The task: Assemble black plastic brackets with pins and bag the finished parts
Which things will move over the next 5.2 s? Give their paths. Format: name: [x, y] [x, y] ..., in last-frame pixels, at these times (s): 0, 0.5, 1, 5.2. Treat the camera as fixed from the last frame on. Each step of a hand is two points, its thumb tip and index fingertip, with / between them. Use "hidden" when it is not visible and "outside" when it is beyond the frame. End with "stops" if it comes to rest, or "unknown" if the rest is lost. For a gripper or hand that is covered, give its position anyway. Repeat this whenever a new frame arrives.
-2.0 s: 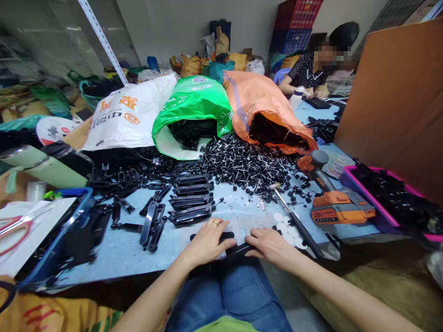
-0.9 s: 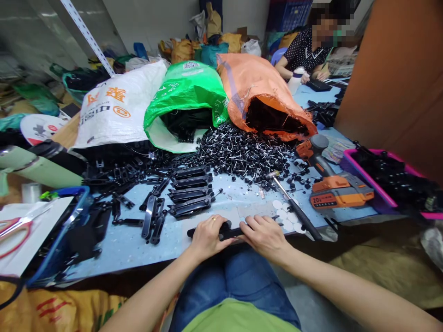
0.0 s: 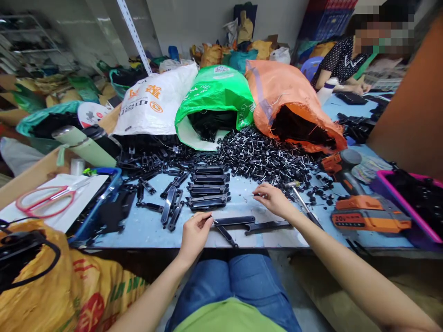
orange cordless drill: [357, 195] [357, 195] [357, 195] [214, 181]
black plastic bracket arm: [267, 226] [267, 226] [255, 225] hidden
left hand: [202, 218]/[204, 213] [207, 228]/[215, 220] [243, 239]/[237, 216] [208, 223]/[200, 198]
right hand: [247, 196]/[244, 195] [247, 217]/[244, 220] [249, 233]/[243, 215] [170, 207]/[175, 205]

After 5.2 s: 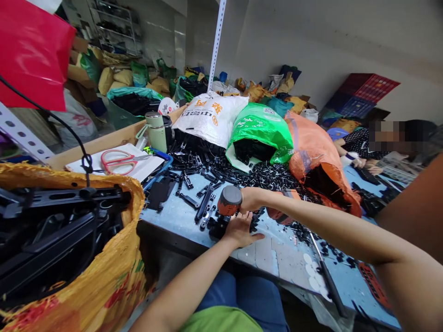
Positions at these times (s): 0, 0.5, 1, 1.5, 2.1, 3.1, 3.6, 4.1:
orange cordless drill: [258, 203] [251, 217] [279, 209] [302, 203] [299, 214] [296, 240] [385, 284] hidden
left hand: [256, 236]/[245, 212] [255, 235]/[245, 216] [248, 207]/[245, 195] [245, 206]/[244, 195] [251, 232]/[243, 211] [241, 251]/[243, 225] [247, 247]/[247, 222] [220, 231]/[220, 226]
right hand: [235, 211]/[235, 211] [228, 227]/[228, 225] unknown

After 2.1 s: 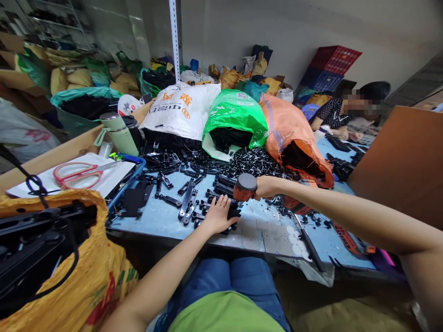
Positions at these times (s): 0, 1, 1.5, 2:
orange cordless drill: [270, 193] [266, 218] [345, 238] hidden
left hand: [230, 218]/[222, 200] [224, 239]/[223, 214] [229, 234]/[227, 209] [200, 225]/[200, 219]
right hand: [249, 201]/[250, 200] [246, 229]/[245, 225] [305, 217]/[301, 212] unknown

